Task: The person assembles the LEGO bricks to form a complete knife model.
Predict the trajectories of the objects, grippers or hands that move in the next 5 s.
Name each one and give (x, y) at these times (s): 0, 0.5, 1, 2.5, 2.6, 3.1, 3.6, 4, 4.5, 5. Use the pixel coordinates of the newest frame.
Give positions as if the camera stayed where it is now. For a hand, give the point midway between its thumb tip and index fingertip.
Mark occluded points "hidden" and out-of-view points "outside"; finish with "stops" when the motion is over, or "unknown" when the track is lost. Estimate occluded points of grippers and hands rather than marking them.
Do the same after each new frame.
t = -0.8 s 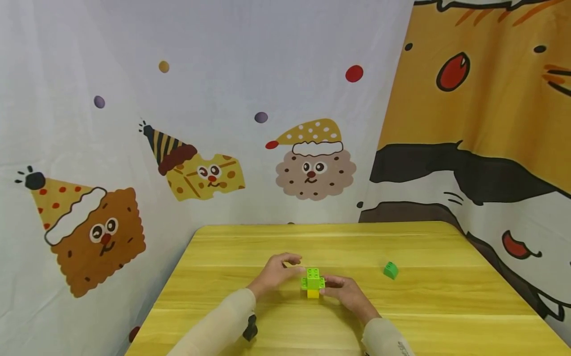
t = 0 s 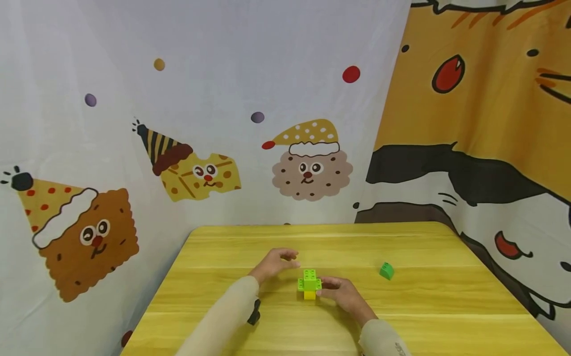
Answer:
lime green square LEGO brick: hidden hidden hidden (299, 267) (298, 267) (291, 263) (290, 258) (290, 254) (291, 250) (295, 248)
left hand: (300, 260) (308, 267) (310, 269) (300, 269) (299, 270) (293, 267) (290, 262) (290, 258) (293, 254) (296, 252)

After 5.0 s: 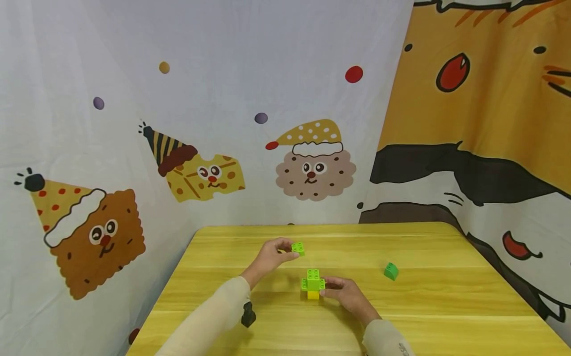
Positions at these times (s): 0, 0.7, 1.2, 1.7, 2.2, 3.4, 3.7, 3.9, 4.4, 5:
lime green square LEGO brick: (298, 248) (304, 251) (310, 255) (313, 261) (313, 266) stops
left hand: (299, 252) (306, 254) (310, 258) (314, 264) (314, 268) (314, 272) stops

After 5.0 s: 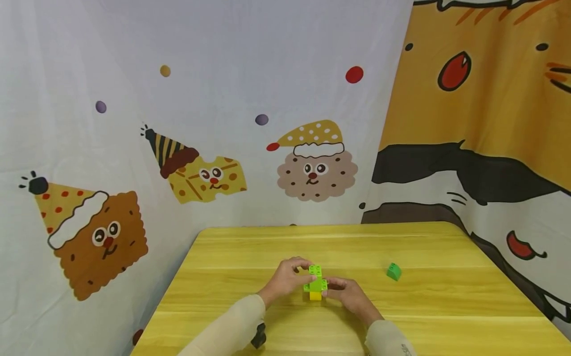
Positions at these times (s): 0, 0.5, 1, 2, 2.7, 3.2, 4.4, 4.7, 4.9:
left hand: (318, 274) (318, 274) (317, 274) (309, 278) (308, 289) stops
right hand: (324, 288) (323, 288) (324, 287) (324, 288) (324, 289) (330, 288) (395, 256) (404, 260) (402, 264)

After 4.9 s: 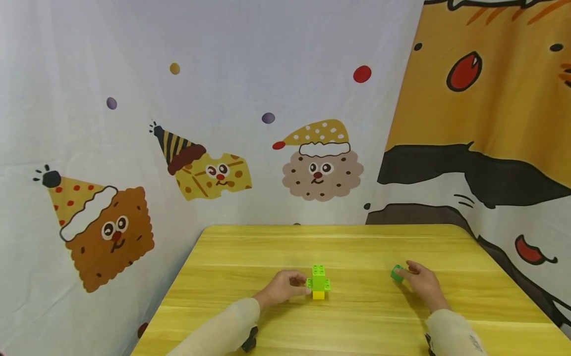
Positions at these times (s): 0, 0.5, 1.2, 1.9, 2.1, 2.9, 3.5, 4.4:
dark green sloped LEGO brick: (397, 273) (395, 272) (370, 261) (329, 250) (321, 250) (317, 258) (317, 262) (317, 264)
right hand: (406, 265) (399, 272) (372, 261) (329, 251) (320, 252) (316, 259) (316, 264) (316, 268)

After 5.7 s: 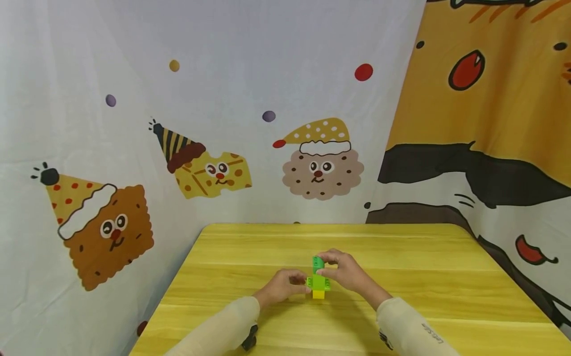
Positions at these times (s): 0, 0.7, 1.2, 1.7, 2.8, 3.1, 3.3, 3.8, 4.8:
lime green square LEGO brick: (319, 276) (318, 275) (318, 275) (318, 275) (318, 275) (318, 274) (318, 273) (318, 268) (317, 264)
dark green sloped LEGO brick: (319, 264) (318, 263) (318, 264) (318, 265) (318, 265) (319, 263) (318, 262) (317, 256) (317, 252)

